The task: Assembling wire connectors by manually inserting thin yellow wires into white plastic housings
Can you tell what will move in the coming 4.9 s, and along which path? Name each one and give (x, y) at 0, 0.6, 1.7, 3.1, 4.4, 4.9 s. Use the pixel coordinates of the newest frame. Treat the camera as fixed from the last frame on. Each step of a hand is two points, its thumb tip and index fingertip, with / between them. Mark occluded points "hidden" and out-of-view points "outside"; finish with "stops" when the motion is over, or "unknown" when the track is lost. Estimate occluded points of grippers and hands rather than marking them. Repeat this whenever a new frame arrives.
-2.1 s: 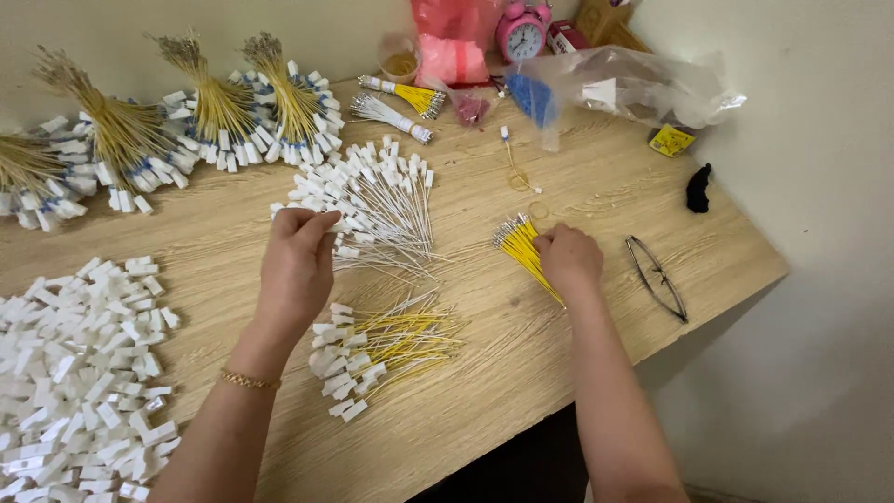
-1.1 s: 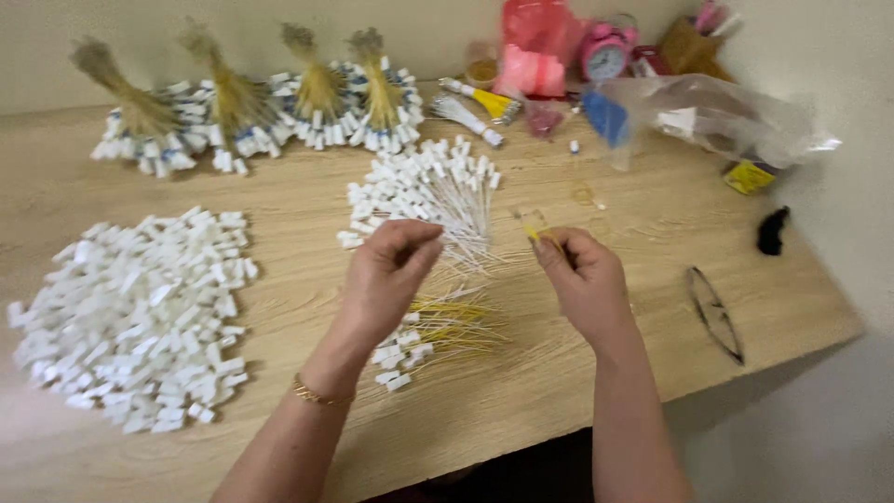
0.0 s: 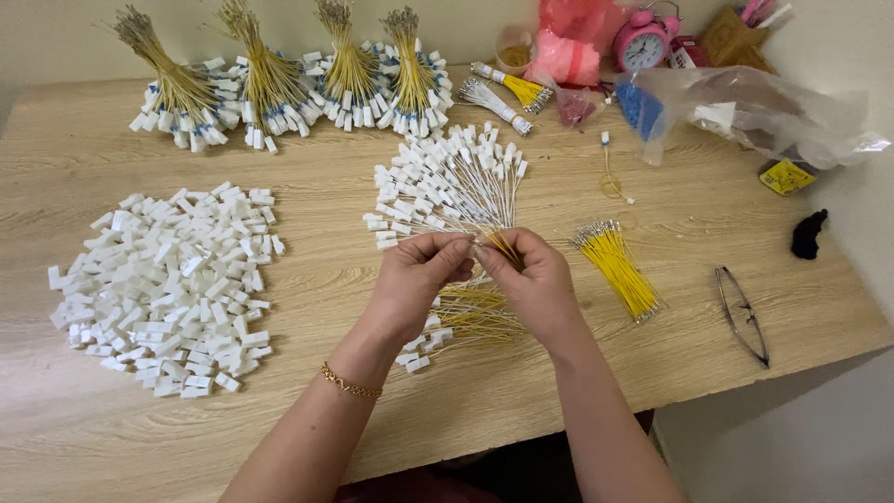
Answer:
small bunch of yellow wires: (503, 247) (511, 247) (483, 258) (465, 263) (512, 230) (505, 236)
white plastic housing with white wire: (471, 250) (458, 250) (456, 258) (449, 274) hidden hidden
left hand: (465, 241)/(472, 240) (447, 245)/(452, 229) (452, 259)/(456, 245) (444, 276)/(450, 254) (433, 202)/(439, 192) (443, 209)/(446, 200)
right hand: (477, 250)/(480, 249) (476, 259)/(482, 253) (471, 262)/(476, 261) (459, 275)/(461, 277) (508, 241)/(502, 238) (506, 236)/(495, 242)

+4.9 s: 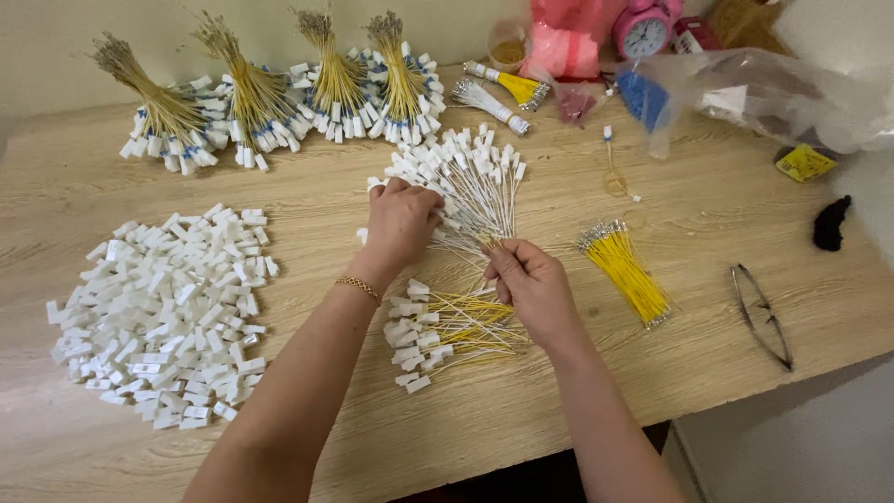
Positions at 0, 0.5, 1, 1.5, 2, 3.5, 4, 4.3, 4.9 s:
small bunch of yellow wires: (496, 249) (483, 253) (479, 263) (487, 271) (482, 274) (468, 275) (471, 277) (480, 277) (459, 276)
white plastic housing with white wire: hidden (440, 235) (450, 265) (440, 270) (439, 269) (440, 275) stops
left hand: (435, 219)/(438, 209) (439, 246)/(448, 229) (449, 264)/(456, 257) (435, 270)/(436, 252) (429, 269)/(430, 247) (435, 270)/(436, 254) (434, 269)/(432, 251) (432, 270)/(430, 252) (437, 274)/(437, 264)
right hand: (497, 249)/(486, 255) (484, 260)/(481, 274) (472, 274)/(467, 283) (469, 281)/(469, 281) (469, 282)/(474, 280) (458, 278)/(466, 281) (466, 283)/(469, 283) (469, 283)/(473, 284) (463, 285)/(463, 287)

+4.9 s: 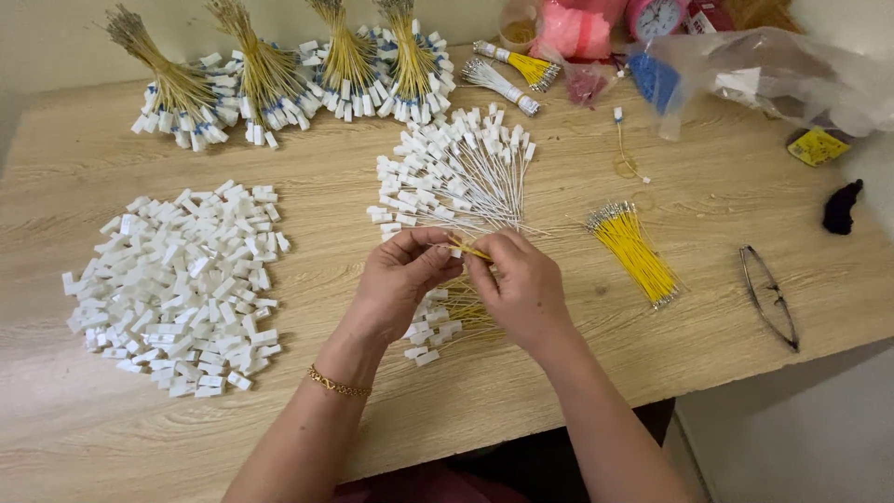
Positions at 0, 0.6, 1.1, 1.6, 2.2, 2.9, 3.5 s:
small bunch of yellow wires: (471, 249) (487, 245) (504, 233) (499, 235) (500, 241) (504, 247) (496, 251)
white plastic housing with white wire: hidden hidden hidden (458, 209) (468, 244) (452, 247) (459, 251)
left hand: (448, 248)/(448, 238) (445, 216)/(447, 205) (452, 216)/(452, 218) (455, 208)/(462, 209) (470, 248)/(473, 241) (443, 242)/(445, 231) (451, 242)/(450, 233)
right hand: (475, 258)/(475, 260) (490, 260)/(487, 261) (506, 247)/(507, 247) (502, 246)/(495, 249) (497, 241)/(487, 251) (483, 265)/(483, 262) (479, 259)/(480, 257)

